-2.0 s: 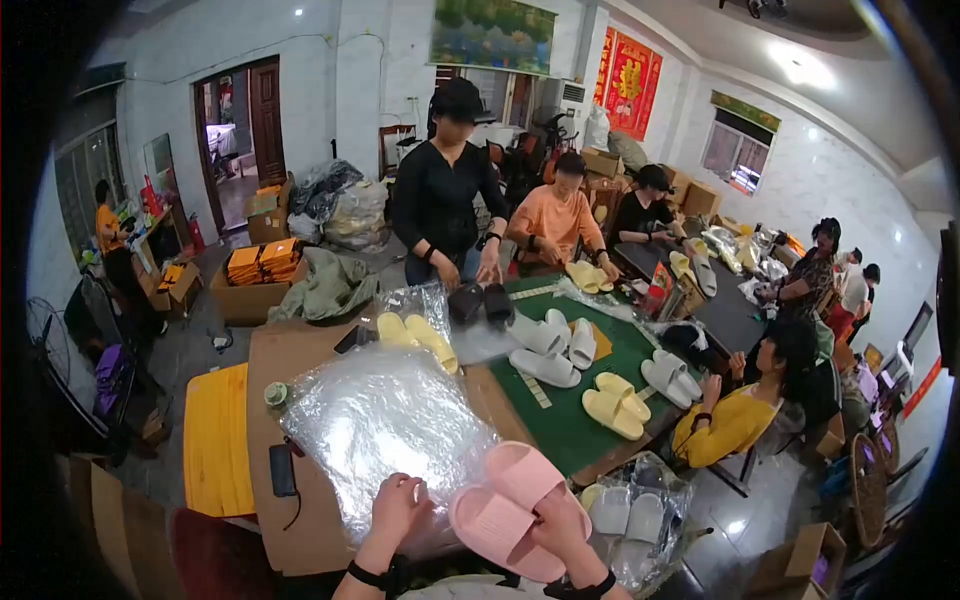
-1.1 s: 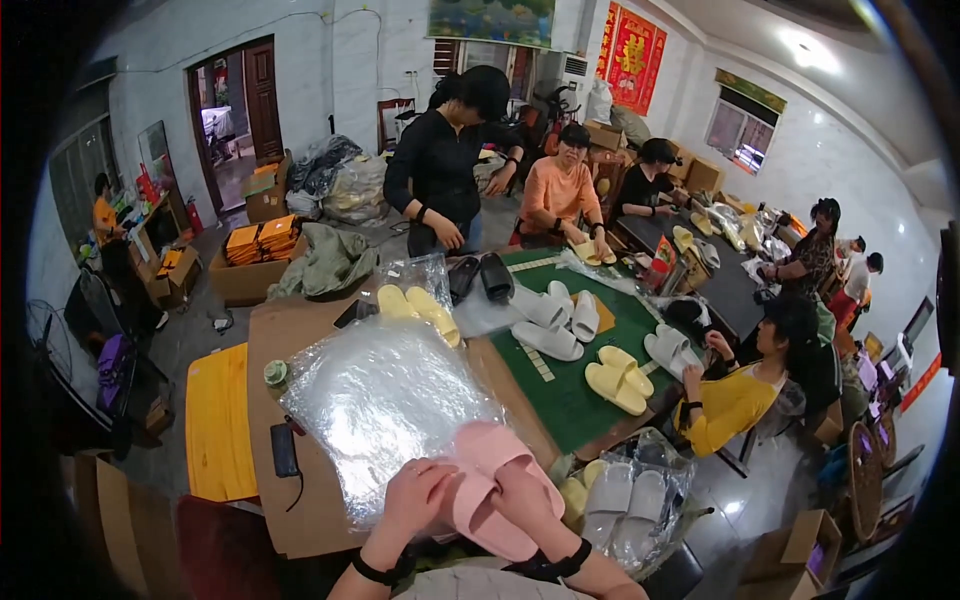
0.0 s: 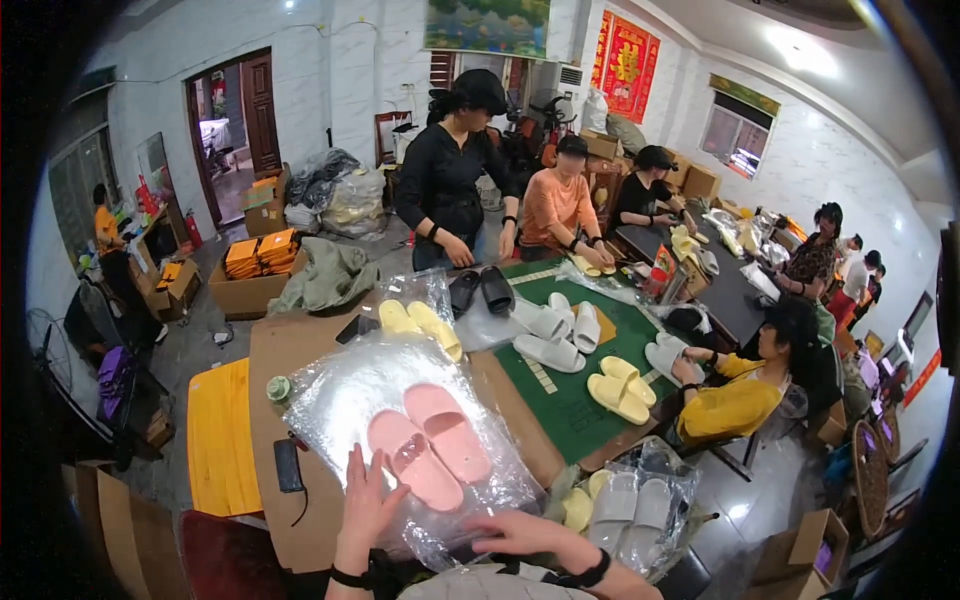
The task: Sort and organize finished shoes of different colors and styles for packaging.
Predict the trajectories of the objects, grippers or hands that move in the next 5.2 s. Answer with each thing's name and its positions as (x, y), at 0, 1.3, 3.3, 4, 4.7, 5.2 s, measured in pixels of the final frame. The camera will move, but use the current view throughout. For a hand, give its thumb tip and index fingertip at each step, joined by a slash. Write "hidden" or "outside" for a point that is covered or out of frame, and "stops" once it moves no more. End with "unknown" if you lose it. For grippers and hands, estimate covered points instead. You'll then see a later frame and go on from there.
pair of pink slippers: (429, 446) (429, 441) (429, 443) (473, 438) (638, 506) (616, 492)
clear plastic bag: (432, 456) (437, 451) (436, 456) (492, 447) (642, 512) (625, 508)
left hand: (407, 490)/(377, 453) (420, 493)/(380, 456) (424, 495)/(380, 458) (408, 491)/(374, 456) (397, 495)/(370, 459) (387, 500)/(358, 464)
right hand: (476, 548)/(467, 533) (429, 451)/(445, 440) (412, 442)/(428, 435) (454, 431)/(464, 430) (635, 510)/(642, 514) (611, 489)/(610, 493)

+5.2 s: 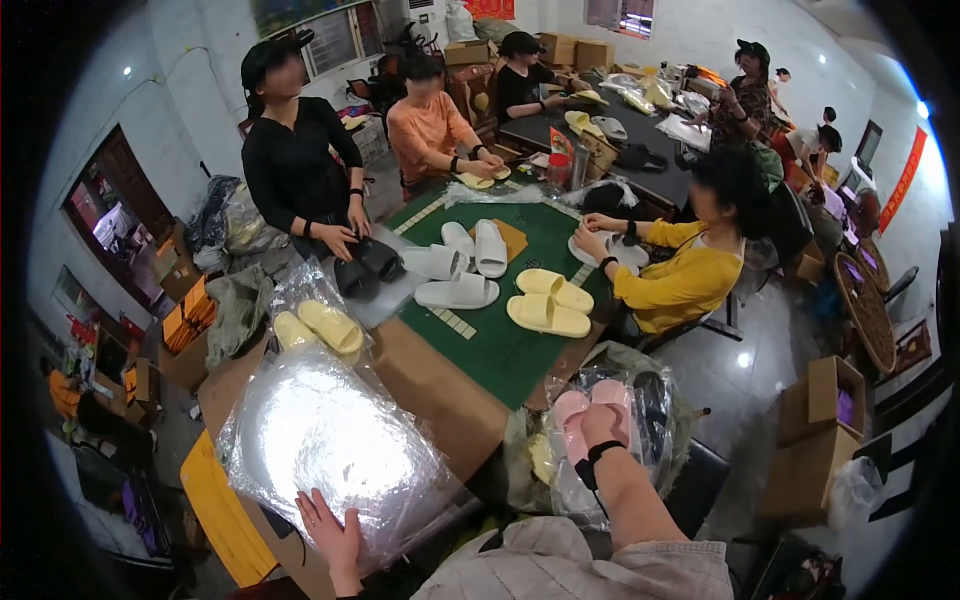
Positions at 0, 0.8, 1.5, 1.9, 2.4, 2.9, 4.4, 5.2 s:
pair of pink slippers: (593, 421) (616, 422) (596, 412) stops
clear plastic bag: (603, 442) (623, 441) (595, 398) (599, 403) (613, 416) stops
left hand: (352, 514)/(312, 491) (366, 505)/(326, 482) (374, 501)/(333, 484) (374, 499)/(332, 480) (373, 497)/(331, 480) (374, 483)/(330, 462) (379, 508)/(326, 478) (378, 509)/(328, 478)
right hand: (594, 412)/(595, 415) (620, 424)/(621, 426) (539, 391)/(540, 391) (551, 392)/(551, 391) (558, 402)/(557, 401) (625, 390)/(623, 390) unknown

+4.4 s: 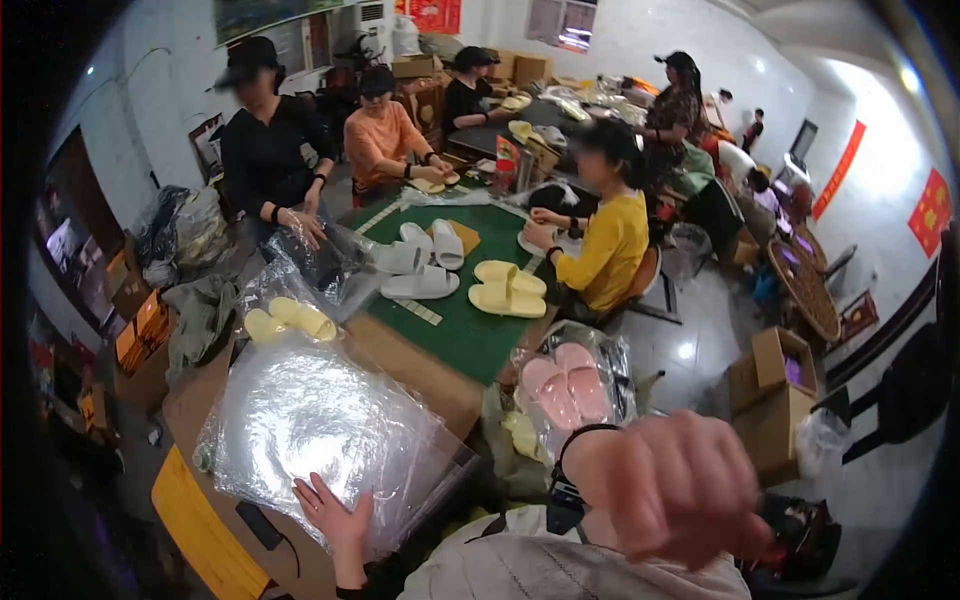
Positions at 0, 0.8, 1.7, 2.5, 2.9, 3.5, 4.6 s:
pair of yellow slippers: (507, 289) (507, 289) (511, 289) (459, 360) (454, 362) (436, 345) (451, 464)
left hand: (368, 499)/(309, 475) (368, 500)/(312, 475) (363, 512)/(311, 488) (359, 515)/(308, 491) (358, 515)/(306, 490) (361, 507)/(315, 492) (362, 486)/(353, 478)
right hand: (760, 545)/(691, 552) (780, 572)/(733, 536) (506, 321)/(516, 305) (453, 398)/(456, 396) (457, 373)/(462, 352) (446, 357)/(449, 349) (481, 460)/(475, 447)

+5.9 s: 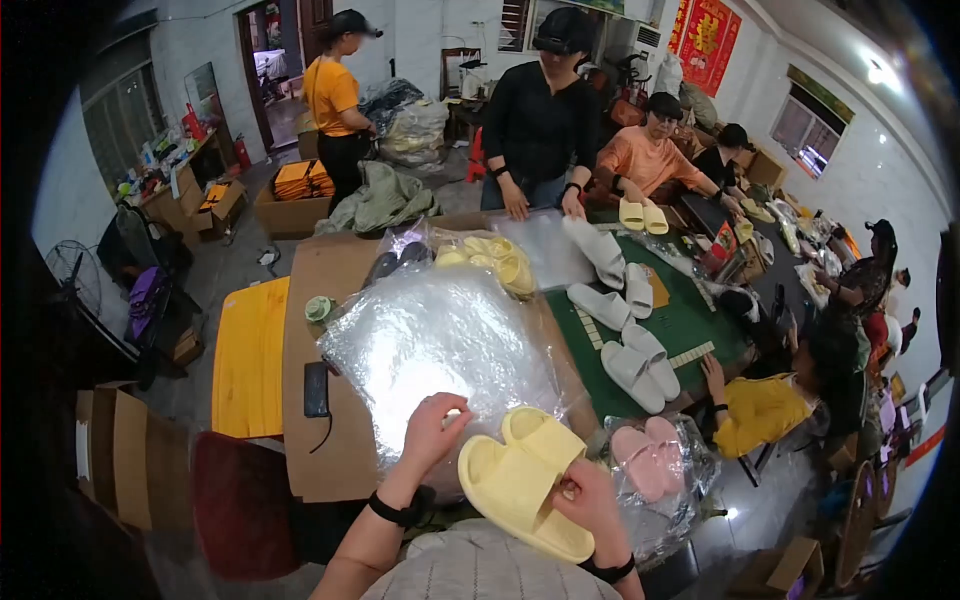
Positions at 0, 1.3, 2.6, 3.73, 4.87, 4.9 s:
pair of yellow slippers: (525, 480) (487, 419) (469, 374) stops
clear plastic bag: (447, 372) (453, 373) (463, 384) (477, 389) stops
left hand: (468, 417)/(464, 408) (477, 447)/(478, 437) (467, 451)/(467, 432) unknown
right hand: (554, 492)/(561, 478) (489, 433)/(502, 428) (467, 394)/(481, 372) (473, 457)/(480, 427) (482, 461)/(477, 424) (482, 461)/(478, 424)

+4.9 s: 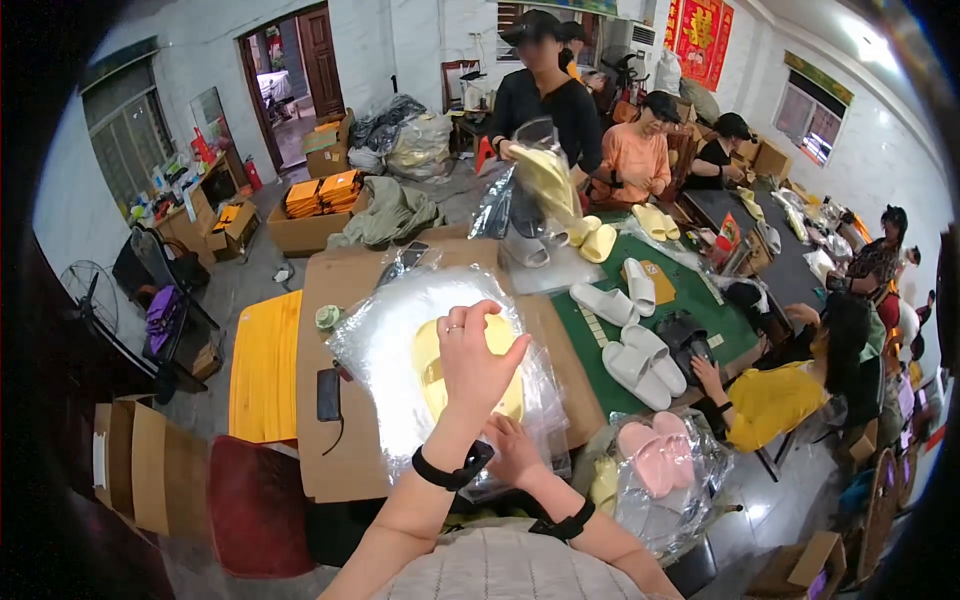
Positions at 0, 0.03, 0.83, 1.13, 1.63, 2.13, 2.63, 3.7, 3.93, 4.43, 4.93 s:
left hand: (520, 340)/(495, 312) (520, 339)/(495, 311) (515, 336)/(484, 305) (505, 337)/(473, 314) (513, 348)/(477, 325) (519, 342)/(482, 322) (552, 384)/(564, 350) (189, 545)/outside (238, 586)/outside outside (425, 403)/(393, 376)
right hand: (485, 459)/(478, 423) (485, 459)/(479, 423) (479, 460)/(478, 425) (478, 463)/(480, 427) (481, 460)/(481, 425) (482, 461)/(482, 425) (489, 458)/(485, 423) (489, 460)/(484, 426) (486, 459)/(482, 426) (481, 470)/(475, 432) (507, 423)/(511, 402)

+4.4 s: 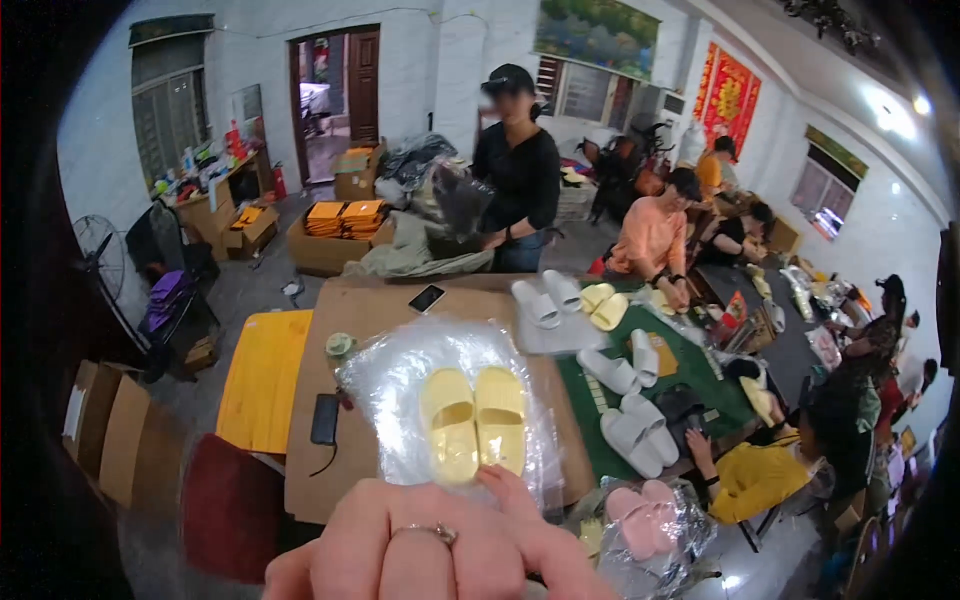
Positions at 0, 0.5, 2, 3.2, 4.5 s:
pair of yellow slippers: (474, 424) (474, 424) (480, 419) (659, 548) (665, 538)
pair of white slippers: (639, 435) (639, 435) (639, 435) (639, 435) (610, 443)
clear plastic bag: (477, 435) (485, 436) (478, 431) (649, 556) (656, 549)
left hand: outside (438, 439)/(411, 408) (454, 465)/(421, 425) (449, 462)/(435, 428) (440, 468)/(420, 434)
right hand: (481, 509)/(482, 473) (517, 469)/(522, 449) (474, 419)/(483, 419) (657, 549)/(667, 556) (615, 444)/(618, 441)

